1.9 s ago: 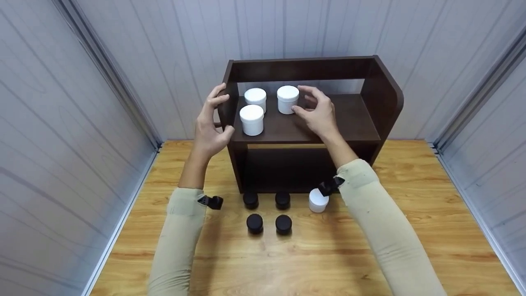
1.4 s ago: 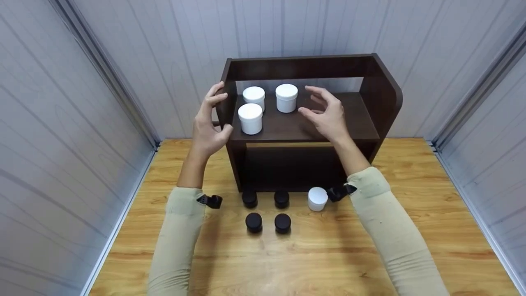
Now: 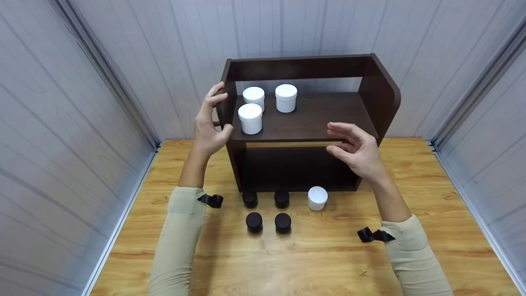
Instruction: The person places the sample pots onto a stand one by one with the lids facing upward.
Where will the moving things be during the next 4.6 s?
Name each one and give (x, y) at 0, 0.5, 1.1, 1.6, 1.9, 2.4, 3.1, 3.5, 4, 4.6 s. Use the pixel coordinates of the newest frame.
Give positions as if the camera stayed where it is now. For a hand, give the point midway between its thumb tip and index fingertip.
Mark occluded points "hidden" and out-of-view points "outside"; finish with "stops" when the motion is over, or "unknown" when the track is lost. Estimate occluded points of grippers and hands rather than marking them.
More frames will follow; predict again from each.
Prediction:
white sample pot: (317, 198) (317, 198) (317, 198) (317, 198) (317, 198) (317, 198) (318, 199) (318, 196) (318, 190) (317, 174)
right hand: (327, 136) (332, 161) (328, 176) (324, 187) (321, 192) (317, 194) (317, 195) (317, 193) (318, 186) (319, 171)

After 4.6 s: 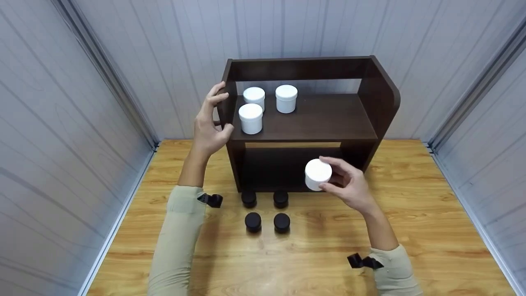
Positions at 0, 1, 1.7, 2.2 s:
white sample pot: (317, 174) (308, 131) (297, 112) (288, 116)
right hand: (318, 172) (308, 125) (295, 106) (286, 110)

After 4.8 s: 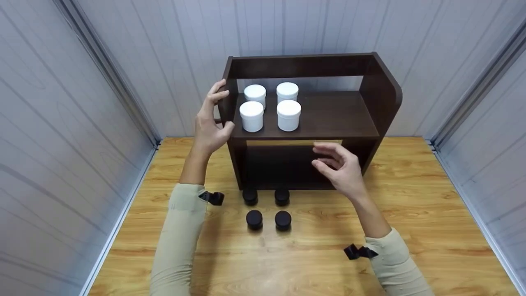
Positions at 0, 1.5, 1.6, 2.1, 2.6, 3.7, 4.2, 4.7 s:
black sample pot: (283, 220) (283, 220) (283, 220) (283, 220) (283, 220) (292, 212) (310, 203) (325, 185)
right hand: (312, 153) (288, 215) (287, 217) (281, 223) (281, 223) (290, 213) (306, 204) (322, 185)

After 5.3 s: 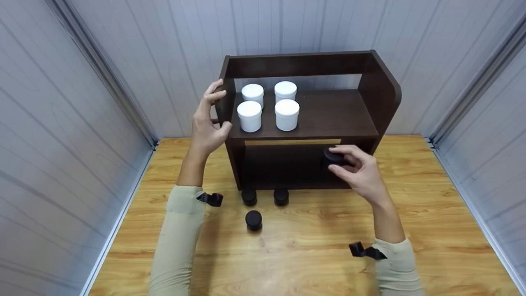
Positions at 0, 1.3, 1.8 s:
black sample pot: (332, 160) (325, 92) (323, 89)
right hand: (328, 158) (319, 89) (316, 85)

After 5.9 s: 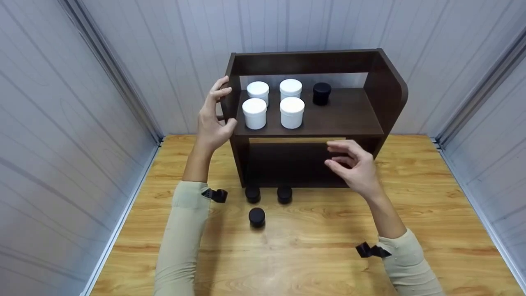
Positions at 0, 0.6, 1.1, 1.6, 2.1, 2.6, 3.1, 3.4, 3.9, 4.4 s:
black sample pot: (284, 194) (284, 194) (284, 194) (284, 194) (285, 194) (285, 194) (286, 194) (291, 192) (303, 186) (320, 171)
right hand: (324, 153) (311, 174) (298, 185) (288, 191) (282, 194) (282, 195) (284, 195) (289, 192) (303, 185) (320, 172)

